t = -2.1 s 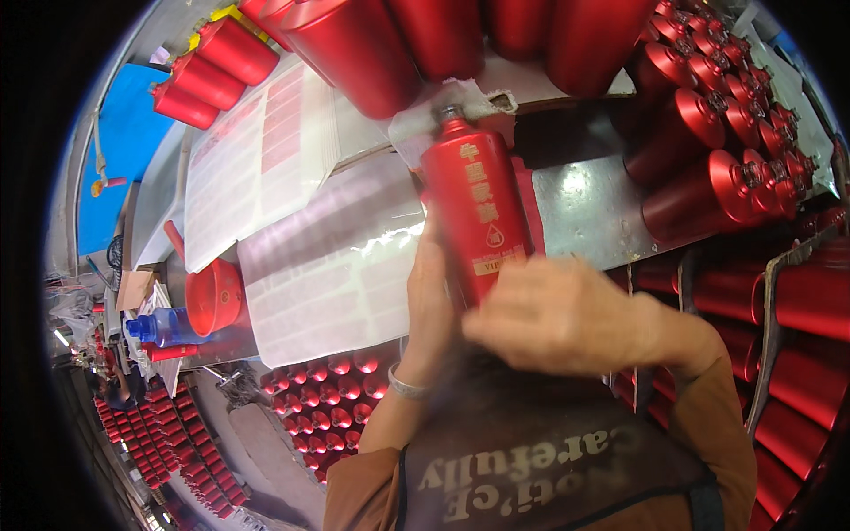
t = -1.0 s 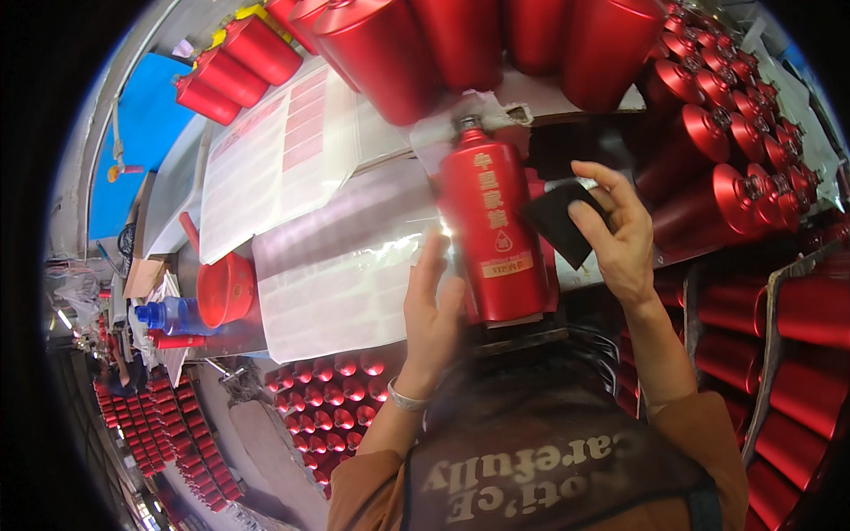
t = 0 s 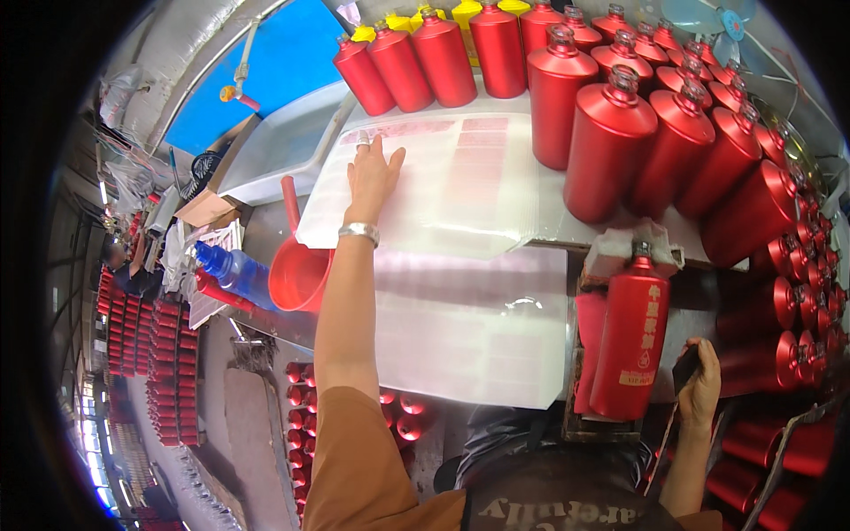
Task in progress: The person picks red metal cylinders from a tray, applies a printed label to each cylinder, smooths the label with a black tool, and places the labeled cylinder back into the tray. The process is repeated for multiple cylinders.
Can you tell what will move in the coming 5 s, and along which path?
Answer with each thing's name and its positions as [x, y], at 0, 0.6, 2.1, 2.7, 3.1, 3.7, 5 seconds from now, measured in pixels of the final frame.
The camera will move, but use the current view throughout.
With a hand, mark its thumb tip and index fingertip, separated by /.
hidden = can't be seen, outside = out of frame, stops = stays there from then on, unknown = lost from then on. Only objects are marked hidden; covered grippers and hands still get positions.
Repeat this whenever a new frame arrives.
black squeegee card: [685, 368] [688, 358] [699, 393] [721, 417] [711, 457] [699, 413] hidden
long translucent patterned label strip: [401, 130] [407, 127] [353, 209] [698, 457] [644, 429] [630, 393] [615, 395]
left hand: [402, 152]/[377, 140] [384, 145]/[365, 145] [315, 236]/[323, 243] [672, 324]/[632, 316] [588, 408]/[571, 411] [572, 387]/[559, 394] [594, 383]/[573, 325]
right hand: [704, 343]/[693, 343] [705, 334]/[694, 335] [715, 351]/[699, 351] [658, 430]/[624, 382] [679, 439]/[676, 434] [677, 389]/[675, 385] [690, 356]/[697, 335]

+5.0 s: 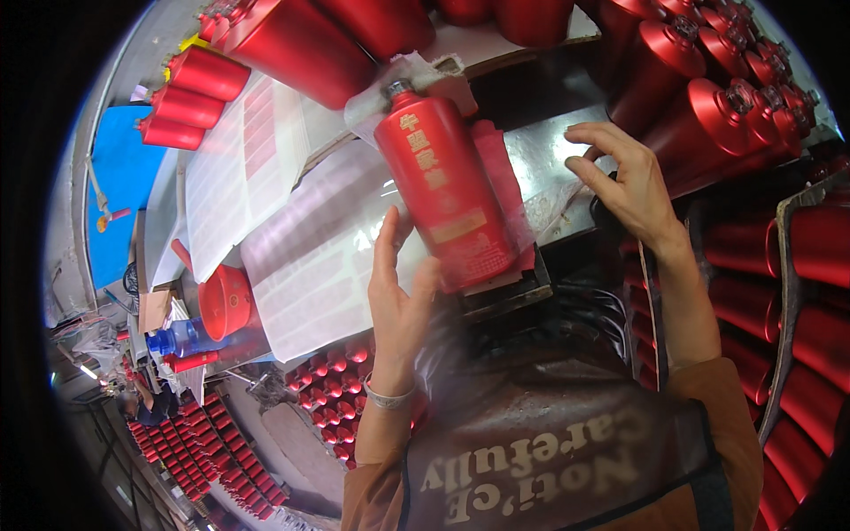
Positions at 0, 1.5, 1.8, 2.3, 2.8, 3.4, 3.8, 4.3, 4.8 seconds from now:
black squeegee card: hidden hidden hidden hidden hidden [573, 294] [515, 247] [538, 259] [493, 264]
long translucent patterned label strip: [483, 256] [476, 255] [473, 258] [474, 257] [474, 256] [476, 255] [463, 260] [480, 254] [472, 259]
left hand: [435, 257]/[391, 208] [446, 256]/[411, 203] [436, 255]/[410, 208] [453, 260]/[416, 214] unknown
right hand: [570, 167]/[568, 139] [508, 244]/[513, 178] [524, 283]/[523, 236] [517, 297]/[508, 247] [521, 288]/[512, 239] [566, 225]/[551, 204] [522, 242]/[524, 209] [538, 266]/[530, 235] [512, 303]/[494, 281]

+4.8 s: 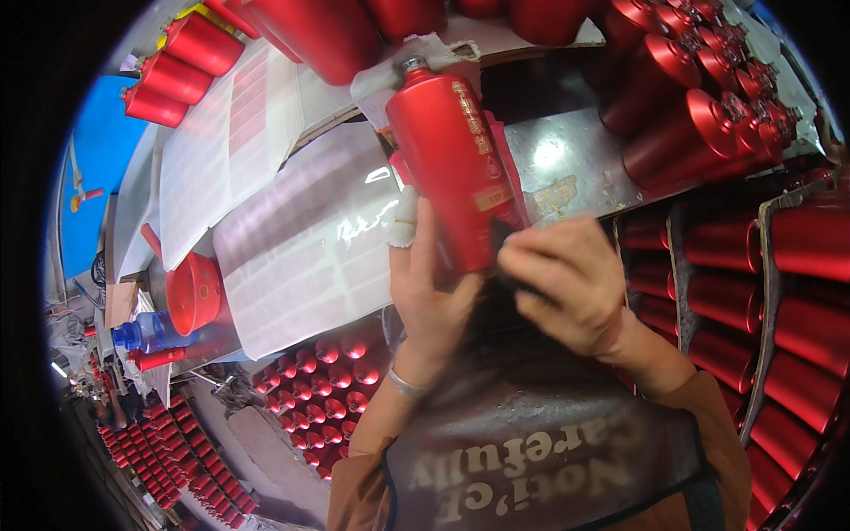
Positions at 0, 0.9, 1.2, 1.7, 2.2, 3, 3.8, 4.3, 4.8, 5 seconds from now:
red bottle with gold lettering: [452, 166] [445, 170] [451, 172] [468, 160] [457, 163] [444, 171] stops
black squeegee card: [505, 246] [531, 231] [590, 270] [568, 293] [544, 317] hidden [590, 245] hidden hidden hidden
long translucent patterned label strip: [471, 246] [479, 246] [485, 244] [497, 227] [487, 233] [470, 245] stops
left hand: [473, 258]/[424, 195] [472, 262]/[402, 194] [498, 253]/[403, 170] [514, 241]/[438, 179] [510, 254]/[443, 193] [497, 294]/[409, 229] [481, 291]/[409, 234] [490, 286]/[436, 225] [492, 292]/[434, 231] [488, 293]/[431, 230]
right hand: [520, 287]/[510, 260] [546, 214]/[542, 191] [570, 222]/[566, 190] [519, 272]/[553, 169] [497, 297]/[469, 294] [500, 240]/[502, 189] [569, 179]/[543, 182] [505, 240]/[506, 182] stops

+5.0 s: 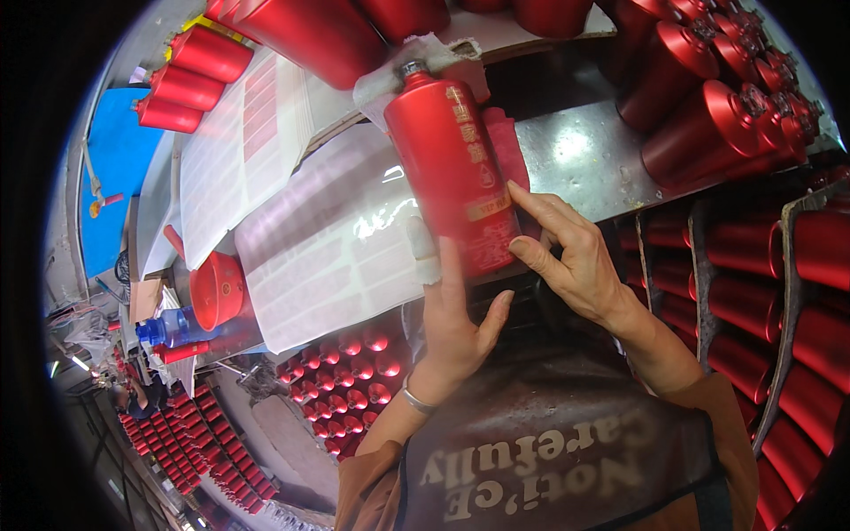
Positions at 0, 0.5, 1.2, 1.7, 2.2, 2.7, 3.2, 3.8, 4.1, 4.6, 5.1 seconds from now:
red bottle with gold lettering: [452, 173] [454, 173] [444, 174] [446, 174] [446, 166] [445, 174] [448, 172] [446, 170] [443, 172] [434, 175] [442, 173]
black squeegee card: hidden hidden [532, 234] [533, 231] [524, 238] [558, 219] [560, 232] [526, 238] [532, 238] [532, 245] [526, 241]
long translucent patterned label strip: [483, 247] [489, 246] [472, 250] [478, 248] [468, 253] [474, 249] [477, 245] [472, 253] stops
left hand: [500, 294]/[438, 233] [490, 290]/[437, 222] [485, 257]/[412, 191] [485, 263]/[437, 190] [486, 256]/[439, 183] [491, 257]/[406, 198] [475, 257]/[402, 192] [487, 257]/[444, 172] [491, 263]/[408, 196] [470, 258]/[420, 202] [478, 261]/[428, 183]
right hand: [512, 244]/[516, 181] [542, 210]/[528, 176] [538, 224]/[539, 200] [540, 223]/[542, 203] [535, 233]/[543, 195] [553, 228]/[560, 191] [568, 221]/[567, 197] [535, 231]/[539, 198] [542, 227]/[544, 199] stops

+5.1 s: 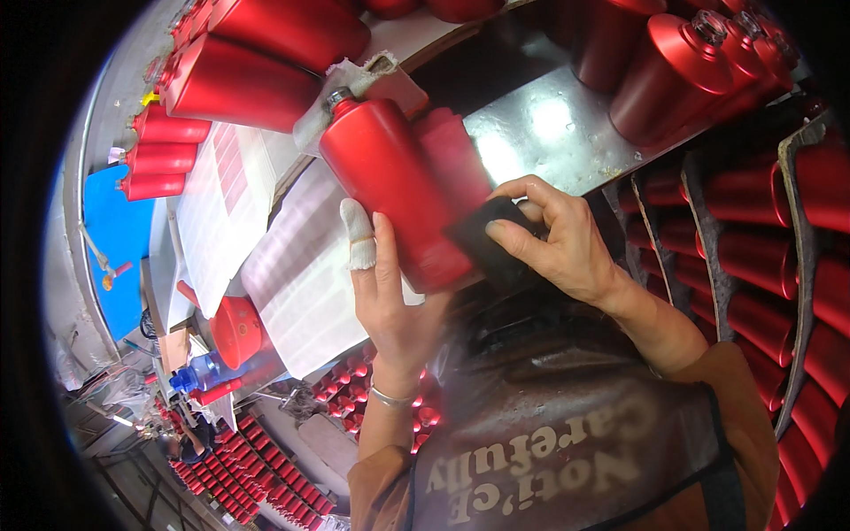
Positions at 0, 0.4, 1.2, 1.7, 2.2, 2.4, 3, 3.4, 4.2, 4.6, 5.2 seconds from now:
black squeegee card: [491, 240] [527, 189] [509, 190] [457, 223] [460, 251] [462, 261] [492, 217] [513, 187] [534, 225] [568, 218] [561, 217]
left hand: [452, 267]/[376, 209] [457, 267]/[365, 225] [452, 266]/[359, 218] [446, 264]/[358, 220] [442, 263]/[366, 219] [440, 261]/[374, 216] [439, 269]/[367, 225] [438, 274]/[372, 226] [437, 286]/[359, 246] [305, 283]/[271, 279] [277, 188]/[253, 185]
right hand: [502, 222]/[499, 196] [526, 182]/[523, 155] [519, 187]/[515, 160] [496, 274]/[482, 263] [513, 297]/[491, 303] [506, 280]/[484, 271] [499, 337]/[474, 323] [509, 144]/[484, 146] [500, 178]/[482, 176] [536, 159]/[521, 171] [531, 159]/[518, 166]

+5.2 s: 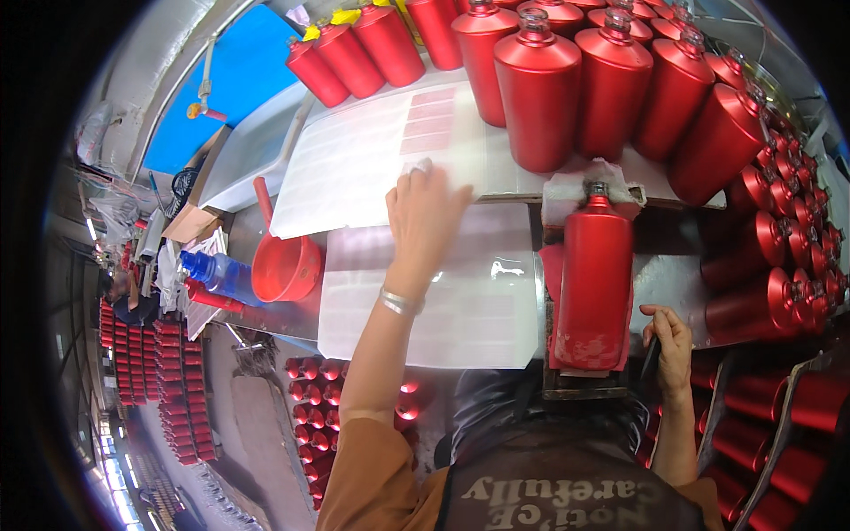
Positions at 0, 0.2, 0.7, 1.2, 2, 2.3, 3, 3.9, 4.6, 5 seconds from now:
black squeegee card: [651, 358] [653, 355] [662, 358] [654, 348] [629, 332] [628, 335] [634, 317] [628, 313] [632, 319] hidden
rectangular translucent text label: [424, 162] [440, 196] [485, 207] [603, 272] stops
left hand: [467, 193]/[444, 171] [469, 226]/[453, 195] [484, 214]/[486, 204] [580, 323]/[598, 306] [596, 299]/[569, 236] [596, 302]/[564, 236] [592, 273]/[545, 218] [596, 269]/[551, 215] [599, 290]/[558, 227] [597, 291]/[556, 229]
right hand: [657, 311]/[641, 309] [659, 309]/[644, 308] [667, 312]/[650, 310] [656, 299]/[637, 293] [606, 298]/[624, 259] [607, 300]/[623, 258] [617, 254]/[622, 229] [610, 252]/[619, 224] [613, 256]/[616, 236] unknown

